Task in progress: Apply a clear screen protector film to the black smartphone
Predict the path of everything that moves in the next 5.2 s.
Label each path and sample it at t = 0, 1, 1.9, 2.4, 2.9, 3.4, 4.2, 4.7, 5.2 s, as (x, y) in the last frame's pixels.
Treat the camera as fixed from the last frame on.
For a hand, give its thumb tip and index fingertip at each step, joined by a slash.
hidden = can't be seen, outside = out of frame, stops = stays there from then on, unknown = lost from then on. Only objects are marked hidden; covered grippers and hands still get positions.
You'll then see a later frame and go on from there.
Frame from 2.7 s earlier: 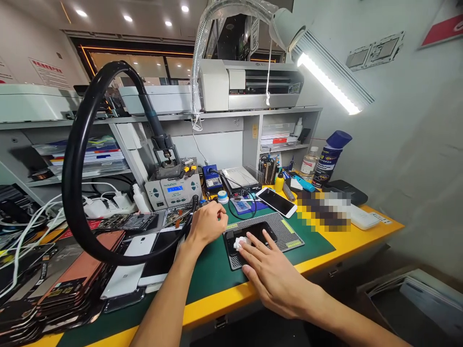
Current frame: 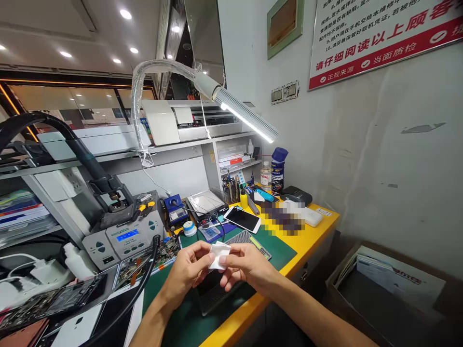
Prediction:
white cleaning wipe: (219, 255) (220, 268) (217, 262) (219, 263) stops
dark blue spray can: (277, 177) (277, 177) (277, 177) (277, 177) (277, 177) (277, 177) (280, 177) (304, 140) (354, 301)
blue spray can cap: (280, 155) (280, 155) (280, 155) (280, 155) (281, 154) (293, 160) (305, 203) stops
left hand: (218, 253)/(216, 256) (212, 257)/(214, 261) (214, 255)/(214, 264) (216, 260)/(215, 270) (220, 251)/(213, 269) (214, 246)/(211, 254) (208, 244)/(206, 247) (208, 251)/(207, 259) (214, 262)/(214, 267)
right hand: (222, 256)/(215, 256) (265, 238)/(262, 236) (265, 240)/(262, 238) (267, 239)/(263, 237) (279, 159)/(294, 146) (287, 164)/(292, 151) (276, 160)/(278, 156) (301, 128)/(322, 111) (320, 260)/(316, 215)

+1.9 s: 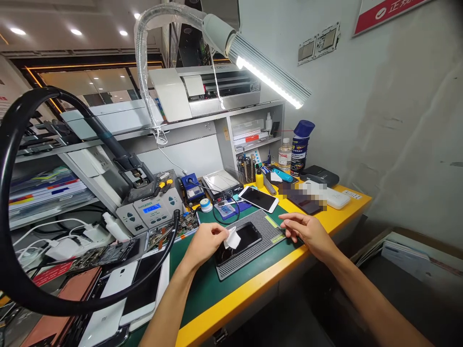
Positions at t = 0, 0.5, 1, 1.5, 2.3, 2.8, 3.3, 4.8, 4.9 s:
dark blue spray can: (300, 154) (300, 154) (300, 154) (300, 154) (302, 155) (340, 107) (387, 290) (280, 303) (280, 302)
blue spray can cap: (304, 128) (304, 128) (305, 128) (321, 134) (330, 185) stops
left hand: (230, 232)/(229, 239) (231, 236)/(230, 244) (235, 229)/(228, 243) (229, 223)/(226, 230) (223, 221)/(222, 223) (223, 227)/(223, 234) (230, 237)/(229, 242) (227, 242)/(231, 241) (227, 242)/(231, 241)
right hand: (282, 220)/(279, 219) (285, 220)/(280, 218) (303, 134)/(323, 118) (312, 140)/(320, 124) (298, 136)/(302, 131) (337, 92)/(372, 63) (348, 245)/(348, 197) (267, 283)/(246, 242) (268, 284)/(246, 243)

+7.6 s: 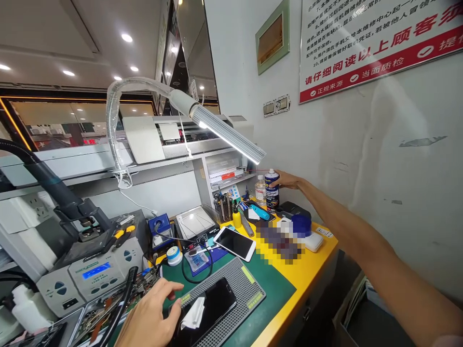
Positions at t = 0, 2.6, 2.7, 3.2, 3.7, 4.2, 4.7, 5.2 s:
blue spray can cap: (302, 225) (273, 165) (273, 165) (275, 162) (274, 165) (272, 169) (268, 172) (268, 172)
left hand: (178, 294)/(184, 291) (171, 291)/(178, 288) (171, 291)/(177, 288) (170, 292)/(176, 289) (170, 292)/(176, 289) (170, 290)/(175, 288) (192, 318)/(189, 318) (183, 300)/(182, 308)

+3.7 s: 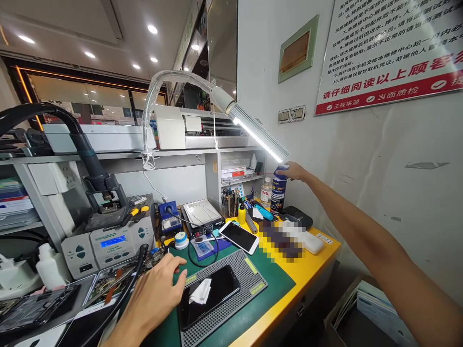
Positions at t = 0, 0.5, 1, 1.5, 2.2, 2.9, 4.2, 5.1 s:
white cleaning wipe: (200, 291) (200, 291) (203, 289) (200, 287) (206, 283) (206, 289) (218, 279) (202, 290)
left hand: (182, 269)/(186, 268) (182, 267)/(185, 267) (201, 294)/(198, 294) (195, 277)/(193, 284) (204, 288)/(202, 293) (192, 270)/(195, 275) (174, 270)/(180, 272) (172, 271)/(178, 272)

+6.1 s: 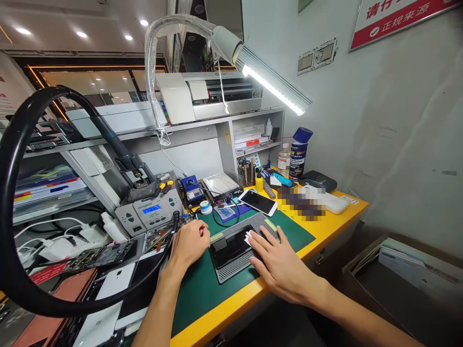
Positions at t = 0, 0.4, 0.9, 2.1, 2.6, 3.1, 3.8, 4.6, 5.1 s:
white cleaning wipe: (250, 237) (242, 229) (225, 246) (232, 248) (230, 238) (236, 245) (232, 249) (230, 240) (231, 239)
right hand: (250, 258)/(245, 238) (242, 247)/(238, 231) (226, 268)/(220, 247) (234, 258)/(225, 247) (237, 250)/(228, 246) (242, 266)/(232, 250) (241, 245)/(238, 249) (239, 245)/(233, 240) (242, 241)/(235, 239)

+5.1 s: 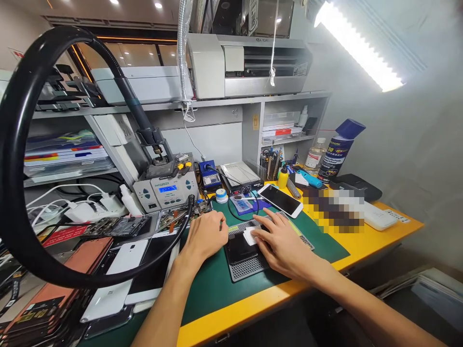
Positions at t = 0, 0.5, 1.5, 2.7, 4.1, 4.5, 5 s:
white cleaning wipe: (250, 236) (256, 240) (265, 241) (267, 242) (231, 238) (257, 231) (234, 239)
left hand: (222, 222)/(225, 227) (226, 223)/(227, 229) (244, 229)/(250, 234) (242, 233)/(253, 230) (215, 213)/(219, 211) stops
right hand: (262, 241)/(253, 237) (266, 244)/(256, 240) (277, 244)/(264, 242) (280, 244)/(265, 241) (236, 261)/(229, 236) (258, 249)/(251, 233) (233, 258)/(230, 238)

